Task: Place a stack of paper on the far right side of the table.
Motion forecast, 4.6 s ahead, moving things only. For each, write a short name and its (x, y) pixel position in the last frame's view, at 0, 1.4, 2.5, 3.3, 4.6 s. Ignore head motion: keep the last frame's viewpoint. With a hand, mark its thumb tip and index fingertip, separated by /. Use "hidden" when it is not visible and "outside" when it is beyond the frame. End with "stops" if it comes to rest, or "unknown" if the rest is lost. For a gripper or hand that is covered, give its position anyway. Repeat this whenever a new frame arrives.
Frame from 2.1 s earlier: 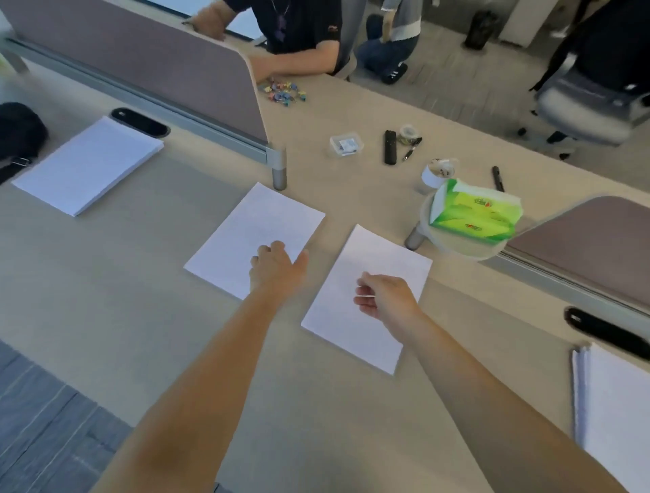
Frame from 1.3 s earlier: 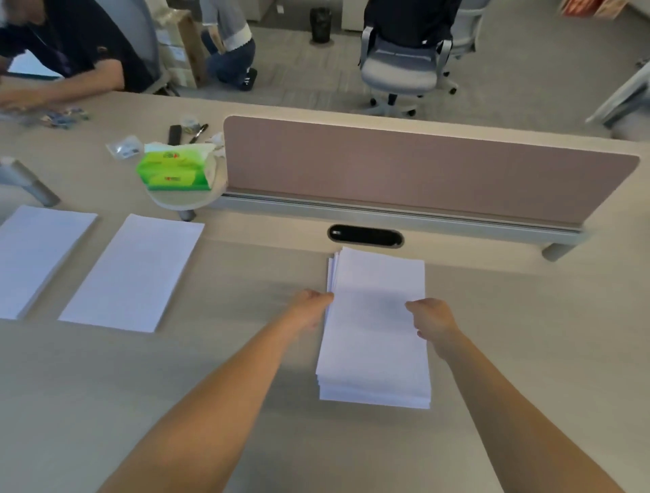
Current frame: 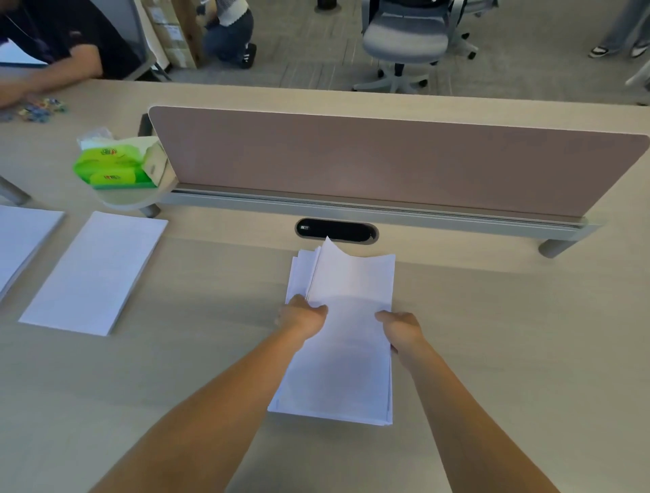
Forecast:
stack of white paper: (339, 335) (343, 337) (335, 334) (251, 319) (192, 296)
left hand: (321, 304)/(302, 302) (323, 304)/(304, 301) (297, 303)/(284, 305) (211, 291)/(194, 296) (289, 290)/(284, 284)
right hand: (377, 317)/(378, 327) (370, 311)/(383, 312) (374, 321)/(369, 319) (285, 302)/(291, 303) (357, 303)/(355, 298)

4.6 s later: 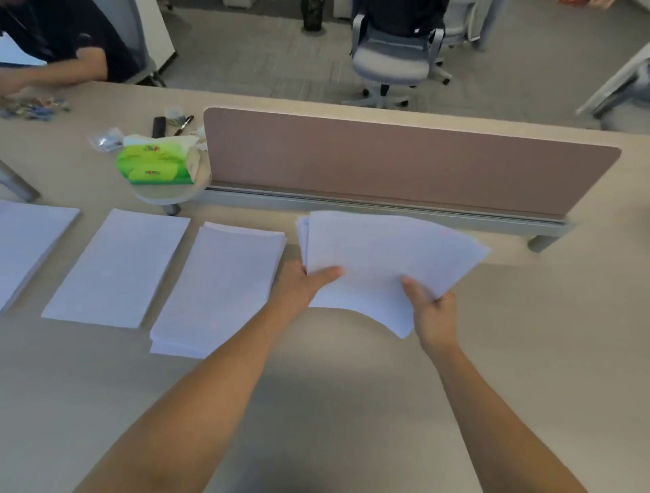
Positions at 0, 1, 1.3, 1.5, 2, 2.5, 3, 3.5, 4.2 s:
stack of white paper: (376, 266) (383, 259) (369, 285) (370, 267) (380, 229) (387, 226) (358, 297) (354, 295) (356, 292)
left hand: (343, 270)/(336, 266) (347, 251)/(345, 263) (330, 247)/(331, 266) (331, 244)/(331, 255) (337, 233)/(338, 236) (340, 230)/(343, 239) (324, 268)/(321, 290) (318, 269)/(316, 295) (223, 279)/(205, 282)
right hand: (403, 281)/(403, 276) (404, 264)/(407, 269) (402, 260)/(395, 266) (407, 254)/(398, 262) (414, 245)/(409, 243) (418, 239)/(412, 240) (394, 277)/(394, 290) (387, 277)/(400, 282) (283, 280)/(285, 295)

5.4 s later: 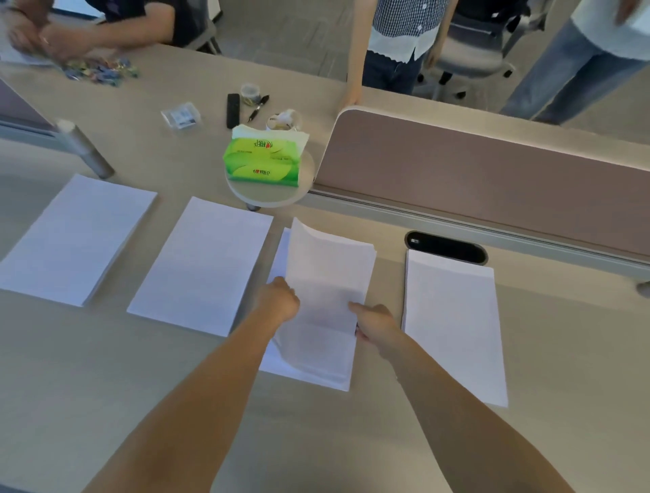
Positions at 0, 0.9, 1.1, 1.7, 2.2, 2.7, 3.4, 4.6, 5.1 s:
stack of white paper: (323, 300) (322, 300) (336, 287) (581, 305) (635, 381) outside (631, 371) (607, 359) (607, 359)
left hand: (290, 290)/(278, 287) (296, 286)/(290, 286) (311, 279)/(315, 279) (533, 345)/(528, 338) outside/(646, 418) outside/(649, 409) (629, 363)/(635, 369) (293, 297)/(266, 286) (296, 288)/(269, 290)
right hand: (349, 302)/(351, 320) (361, 303)/(364, 317) (376, 284)/(370, 296) (639, 359)/(618, 363) outside outside outside (355, 302)/(357, 313) (338, 298)/(339, 299)

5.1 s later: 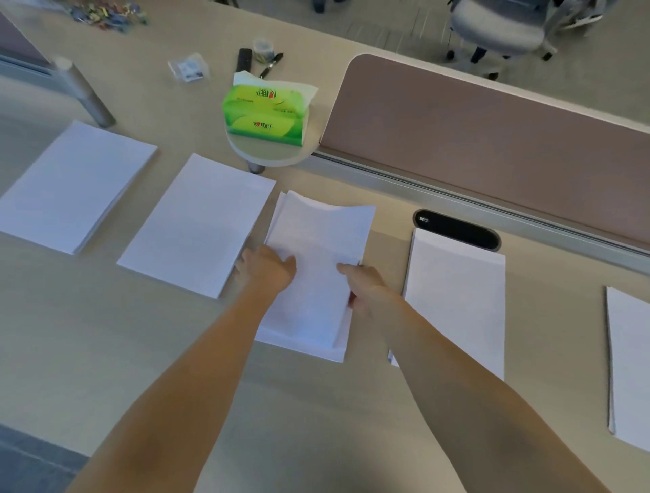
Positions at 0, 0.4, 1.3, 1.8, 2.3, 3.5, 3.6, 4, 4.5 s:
stack of white paper: (632, 366) (632, 366) (632, 366) (632, 366) (632, 366) (632, 366) (632, 366) (632, 366) (588, 364)
stack of white paper: (317, 266) (315, 256) outside outside outside outside stops
left hand: (291, 256)/(264, 256) (287, 239)/(263, 245) outside outside outside outside outside outside/(616, 355) outside/(638, 332)
right hand: (334, 270)/(335, 271) (353, 269)/(347, 249) outside outside outside outside outside outside outside

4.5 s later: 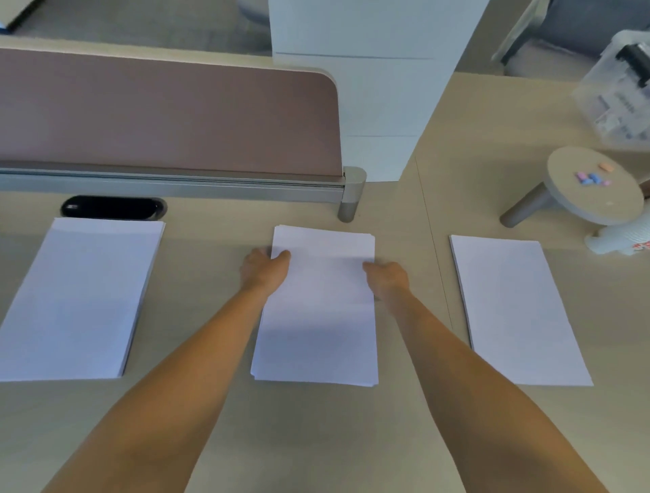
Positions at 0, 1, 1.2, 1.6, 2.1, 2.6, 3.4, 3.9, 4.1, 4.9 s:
stack of white paper: (320, 305) (360, 310) (363, 292) stops
left hand: (285, 251)/(285, 262) (330, 275)/(323, 295) (294, 297)/(292, 312) (70, 340)/(95, 339) outside outside outside outside outside outside
right hand: (364, 263)/(367, 277) (413, 290)/(419, 298) (384, 281)/(398, 291) (181, 334)/(195, 338) outside outside outside outside outside outside

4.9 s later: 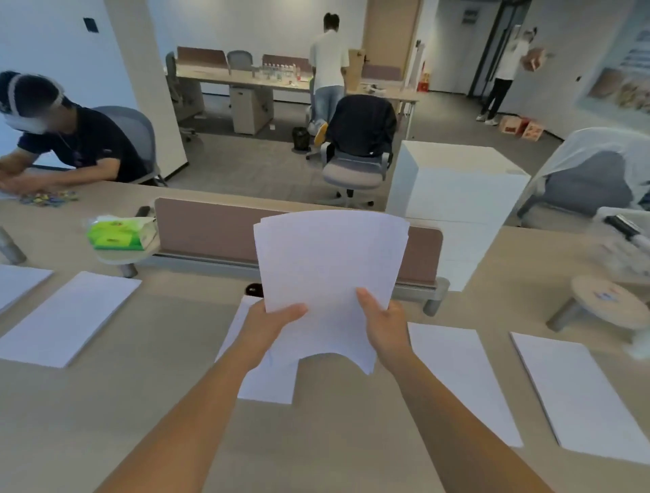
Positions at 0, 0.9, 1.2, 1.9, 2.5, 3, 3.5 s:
stack of white paper: (328, 287) (368, 416) (376, 424) outside outside outside outside
left hand: (309, 310)/(302, 298) (345, 424)/(335, 404) (356, 414)/(343, 414) outside outside outside outside
right hand: (361, 289)/(356, 294) (390, 431)/(396, 420) (400, 432)/(404, 436) outside outside outside outside

